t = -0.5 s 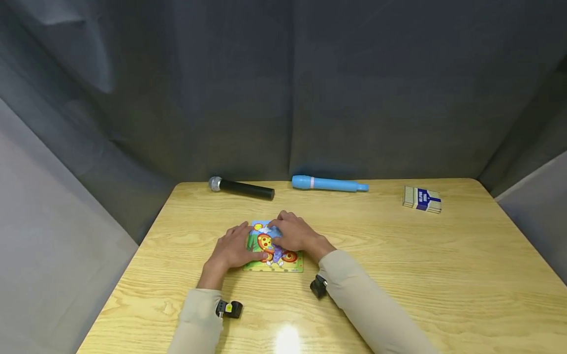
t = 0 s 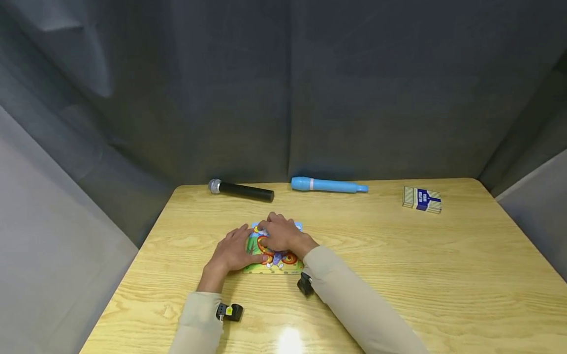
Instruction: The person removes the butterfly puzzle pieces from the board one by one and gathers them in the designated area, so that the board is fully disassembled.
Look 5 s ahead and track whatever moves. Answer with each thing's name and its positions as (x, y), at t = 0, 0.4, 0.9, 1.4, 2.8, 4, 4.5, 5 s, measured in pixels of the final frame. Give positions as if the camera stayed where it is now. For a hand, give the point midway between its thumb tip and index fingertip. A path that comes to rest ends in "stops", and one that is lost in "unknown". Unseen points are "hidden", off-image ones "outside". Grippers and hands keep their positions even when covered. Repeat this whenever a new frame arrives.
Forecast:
sun puzzle piece: (260, 232) (260, 232) (258, 233) (258, 232) (262, 231) (286, 230) (302, 230) (315, 230)
right hand: (268, 232) (265, 231) (267, 233) (266, 231) (270, 230) (294, 229) (310, 229) (323, 229)

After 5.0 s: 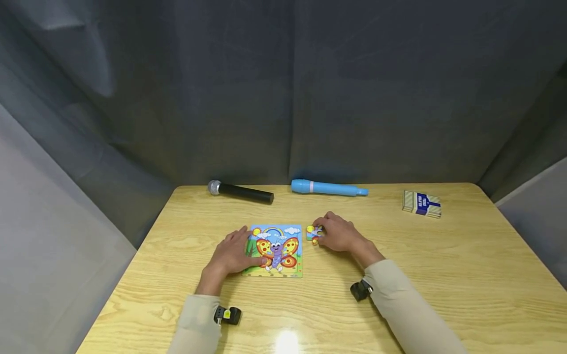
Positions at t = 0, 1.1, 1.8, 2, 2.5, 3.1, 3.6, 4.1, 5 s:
right hand: (323, 231) (312, 229) (291, 236) (289, 235) (280, 236) (276, 236) (276, 236) (280, 233) (288, 231)

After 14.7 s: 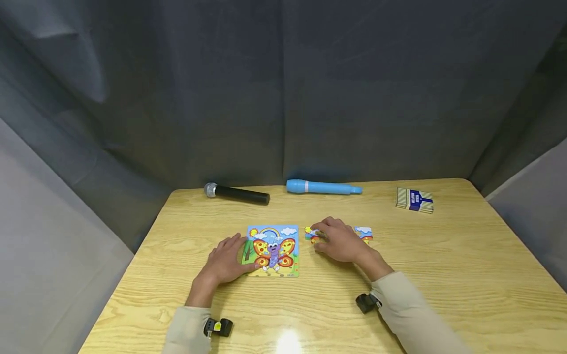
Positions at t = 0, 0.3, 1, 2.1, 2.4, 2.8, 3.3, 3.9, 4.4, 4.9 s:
grass and wing puzzle piece: (255, 248) (255, 248) (255, 248) (255, 248) (256, 247) (256, 246) (266, 245) (285, 247) (301, 246) (312, 249)
right hand: (320, 236) (304, 239) (282, 245) (268, 247) (267, 247) (267, 247) (275, 245) (294, 245) (311, 245) (322, 248)

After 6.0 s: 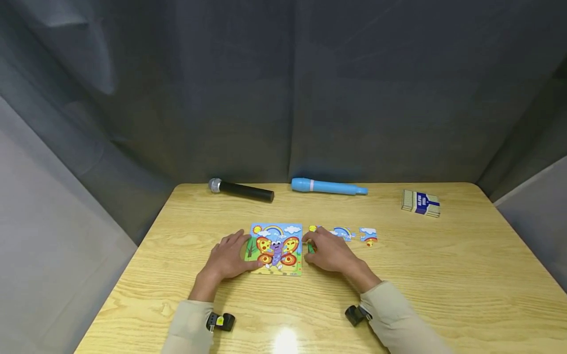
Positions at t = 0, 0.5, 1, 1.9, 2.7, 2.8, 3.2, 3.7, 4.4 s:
butterfly face puzzle piece: (277, 247) (277, 247) (277, 247) (276, 245) (290, 245) (293, 245) (304, 247) (323, 248) (342, 251)
right hand: (312, 248) (296, 247) (286, 246) (285, 245) (299, 243) (302, 244) (314, 246) (333, 247) (352, 249)

